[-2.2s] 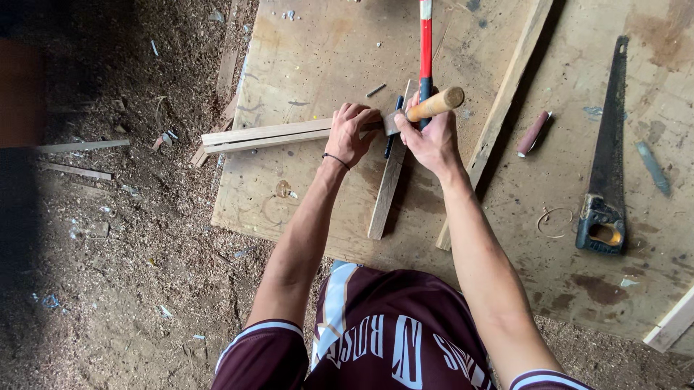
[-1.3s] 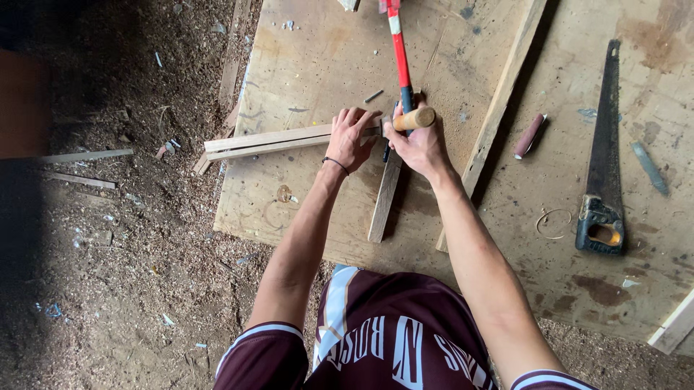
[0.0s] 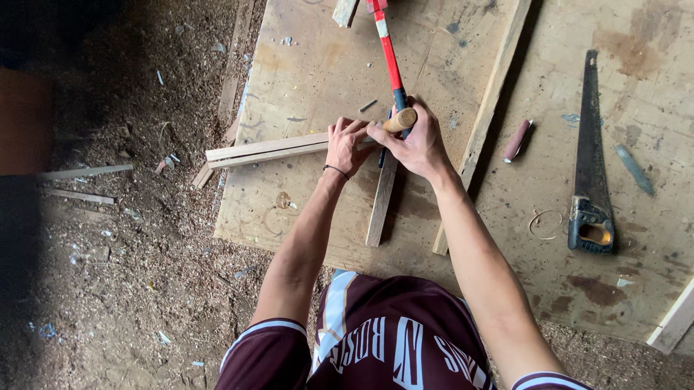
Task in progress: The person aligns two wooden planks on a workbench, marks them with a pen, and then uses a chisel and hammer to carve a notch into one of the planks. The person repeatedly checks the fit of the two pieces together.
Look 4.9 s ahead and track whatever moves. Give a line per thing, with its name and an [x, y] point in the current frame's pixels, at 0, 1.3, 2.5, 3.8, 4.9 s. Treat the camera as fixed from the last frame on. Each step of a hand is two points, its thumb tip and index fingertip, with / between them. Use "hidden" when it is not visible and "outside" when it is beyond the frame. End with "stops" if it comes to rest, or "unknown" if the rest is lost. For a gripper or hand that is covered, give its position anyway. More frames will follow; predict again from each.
red claw hammer: [390, 63] [473, 147] [448, 138] [440, 141] [448, 138]
chisel with wooden handle: [393, 125] [382, 114] [385, 116] [382, 121] [386, 114]
right hand: [370, 131]/[394, 117] [490, 182]/[494, 159] [468, 181]/[478, 139] [458, 183]/[463, 143] [462, 177]/[473, 135]

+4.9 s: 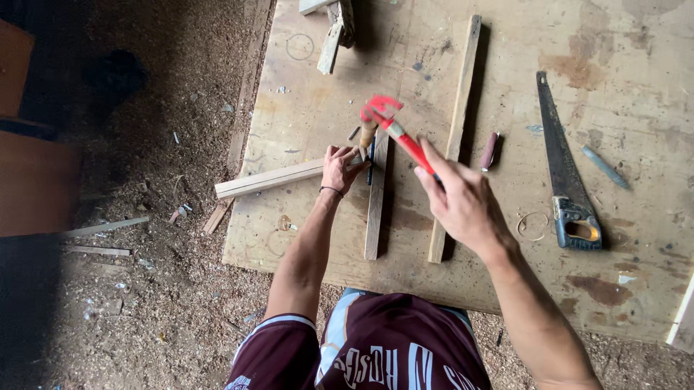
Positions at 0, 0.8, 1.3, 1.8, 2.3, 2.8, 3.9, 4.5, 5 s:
red claw hammer: [402, 138] [418, 124] [383, 93] [374, 92] [375, 116] [383, 107] [421, 153] [411, 154] [453, 145]
chisel with wooden handle: [365, 140] [362, 137] [363, 138] [366, 138] [369, 151] [379, 145] [366, 136] stops
left hand: [367, 166]/[358, 149] [366, 164]/[358, 148] [363, 166]/[359, 149] [364, 169]/[360, 147] [365, 169]/[361, 150] [377, 170]/[361, 121] [388, 131]/[377, 137] [389, 133]/[382, 136] [391, 130]/[374, 143]
right hand: [419, 169]/[421, 133] [427, 164]/[428, 145] [362, 149]/[379, 103] [362, 138]/[373, 121] [365, 152]/[374, 135] [371, 146]/[382, 134] [437, 176]/[435, 162] [430, 176]/[423, 143] [457, 179]/[478, 153]

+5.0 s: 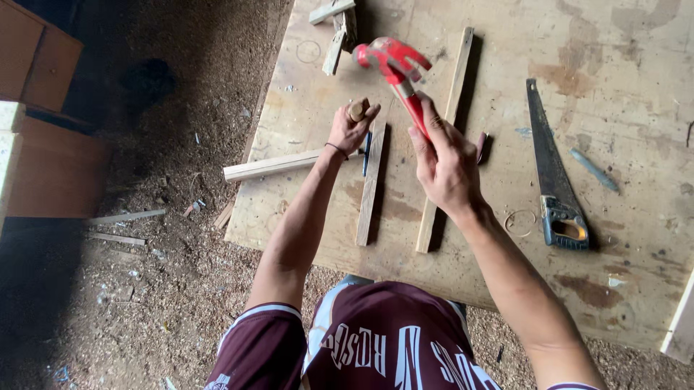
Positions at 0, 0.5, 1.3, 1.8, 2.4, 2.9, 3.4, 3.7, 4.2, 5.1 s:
red claw hammer: [409, 97] [386, 127] [404, 109] [408, 116] [386, 132] [413, 107] [378, 82] [386, 90] [428, 115] [415, 114]
chisel with wooden handle: [356, 116] [355, 120] [356, 120] [358, 119] [357, 121] [359, 121] [368, 121] [374, 131] [390, 147] [383, 151]
left hand: [378, 109]/[362, 122] [373, 113]/[365, 121] [377, 108]/[363, 121] [378, 112]/[362, 125] [380, 114]/[378, 109] [371, 127]/[365, 120] [350, 150]/[349, 123] [346, 163]/[349, 147] [340, 162]/[347, 153] [346, 169]/[350, 169]
right hand: [416, 133]/[429, 102] [400, 152]/[399, 117] [411, 141]/[421, 110] [410, 144]/[424, 114] [398, 155]/[396, 122] [382, 139]/[404, 134] [358, 116]/[381, 96] [365, 128]/[384, 113] [392, 146]/[415, 136] [379, 144]/[400, 135]

